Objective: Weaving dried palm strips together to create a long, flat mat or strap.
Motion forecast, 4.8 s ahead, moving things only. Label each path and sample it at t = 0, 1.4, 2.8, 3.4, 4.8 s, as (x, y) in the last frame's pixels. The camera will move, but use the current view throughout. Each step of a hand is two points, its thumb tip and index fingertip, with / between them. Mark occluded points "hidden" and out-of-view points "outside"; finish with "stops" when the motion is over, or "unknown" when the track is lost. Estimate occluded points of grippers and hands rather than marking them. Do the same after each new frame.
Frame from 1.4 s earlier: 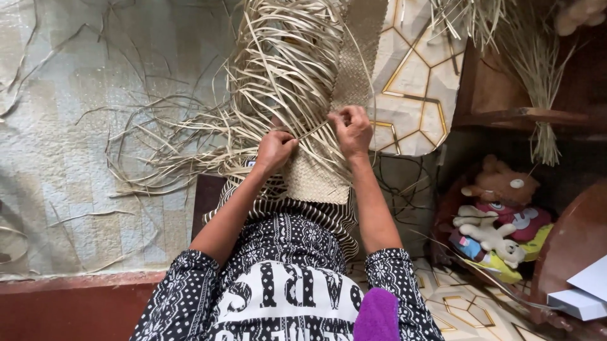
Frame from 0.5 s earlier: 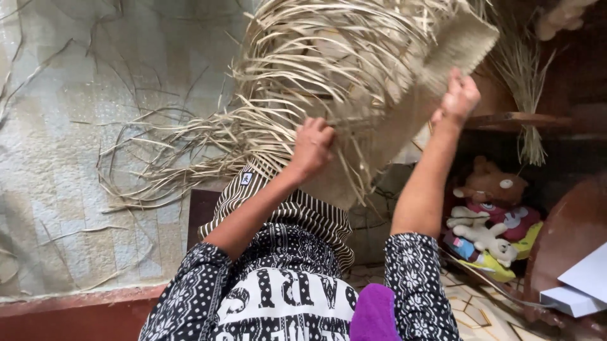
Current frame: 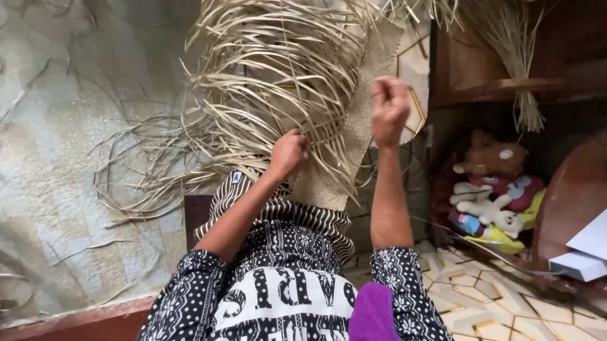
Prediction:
right hand: (374, 84)/(376, 80) (313, 126)/(309, 122) (321, 164)/(323, 160) (323, 155)/(321, 153) (322, 149)/(325, 152)

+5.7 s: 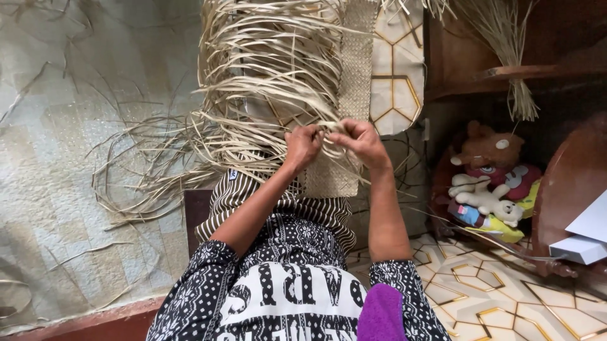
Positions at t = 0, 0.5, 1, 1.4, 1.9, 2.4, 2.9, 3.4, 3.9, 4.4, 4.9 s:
right hand: (329, 140)/(332, 137) (325, 132)/(326, 132) (320, 140)/(329, 132) (328, 144)/(340, 146) (327, 132)/(325, 131) (324, 145)/(330, 138) (325, 135)/(339, 152) (328, 133)/(327, 135) (325, 131)/(330, 123) (324, 145)/(340, 133) (325, 138)/(337, 139)

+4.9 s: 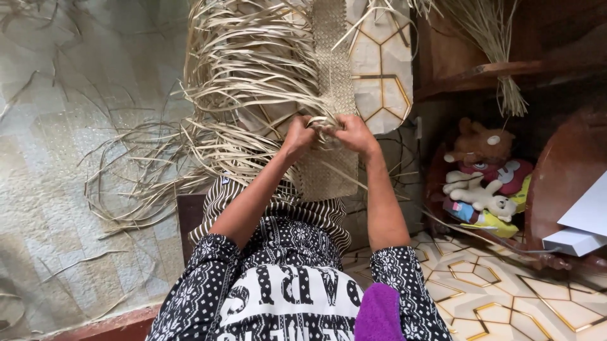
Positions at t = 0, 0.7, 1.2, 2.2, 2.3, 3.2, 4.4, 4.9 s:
woven palm mat with loose strips: (315, 99) (313, 99) (314, 99) (314, 94) (313, 93) (312, 95) (319, 116) (319, 116)
left hand: (319, 131)/(323, 133) (318, 134)/(325, 133) (324, 127)/(324, 128) (318, 122)/(320, 123) (320, 122)/(322, 127) (308, 121)/(314, 115) (311, 149)/(314, 144) (271, 19)/(282, 17)
right hand: (319, 138)/(331, 138) (323, 142)/(332, 136) (339, 136)/(334, 137) (322, 119)/(326, 110) (318, 120)/(324, 111) (428, 129)/(452, 106) (310, 179)/(317, 165) (313, 181)/(318, 162)

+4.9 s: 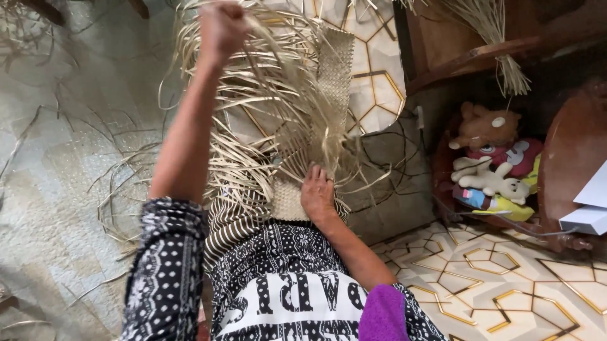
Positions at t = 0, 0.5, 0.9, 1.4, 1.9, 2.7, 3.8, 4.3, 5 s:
woven palm mat with loose strips: (308, 118) (303, 114) (299, 118) (294, 102) (286, 91) (286, 84) (282, 93) (283, 92) (294, 100)
right hand: (311, 183)/(315, 164) (296, 180)/(316, 160) (319, 176)/(334, 157) (352, 165)/(352, 146) (283, 139)/(282, 122) (303, 106)/(301, 98) (303, 64)/(310, 44) (313, 56)/(333, 45) (330, 91)/(346, 63)

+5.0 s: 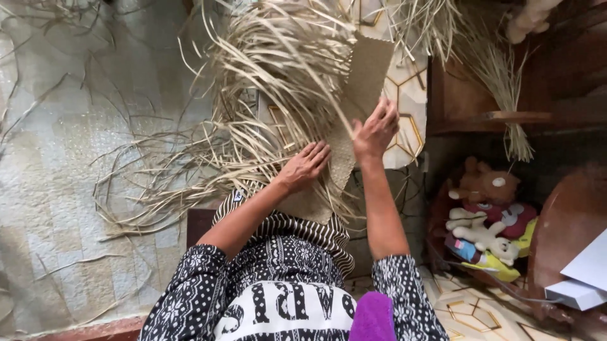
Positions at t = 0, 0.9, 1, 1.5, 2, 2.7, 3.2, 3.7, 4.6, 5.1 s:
left hand: (317, 163)/(330, 151) (320, 167)/(329, 157) (321, 167)/(329, 157) (317, 166)/(326, 155) (314, 165)/(325, 153) (318, 157)/(328, 149) (329, 149)/(333, 137) (319, 150)/(325, 144) (300, 144)/(291, 146) (296, 149)/(289, 148)
right hand: (356, 120)/(377, 98) (327, 141)/(330, 139) (329, 141)/(331, 137) (328, 143)/(326, 138) (326, 140)/(326, 135) (324, 140)/(327, 137) (341, 101)/(340, 107) (335, 96)/(335, 94) (321, 137)/(333, 131) (316, 137)/(332, 129)

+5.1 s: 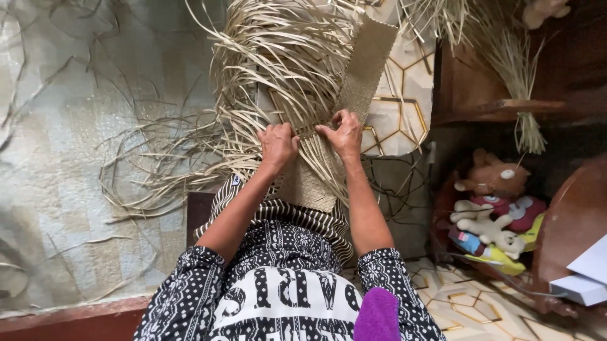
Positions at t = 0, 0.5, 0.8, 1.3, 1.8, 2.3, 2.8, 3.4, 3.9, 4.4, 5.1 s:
left hand: (297, 140)/(290, 138) (296, 141)/(293, 143) (297, 141)/(295, 141) (299, 141)/(298, 143) (301, 139)/(299, 142) (305, 137)/(304, 137) (308, 140)/(308, 144) (308, 138)/(308, 141) (311, 137)/(311, 142) (313, 142)/(312, 142) (313, 138)/(316, 138)
right hand: (319, 129)/(335, 122) (313, 128)/(322, 124) (317, 130)/(306, 132) (298, 134)/(303, 129) (304, 150)/(307, 143) (310, 146)/(314, 151) (306, 125)/(306, 124) (310, 152)/(315, 147) (314, 145)/(316, 148) (313, 132)/(315, 124) (315, 149)/(323, 144)

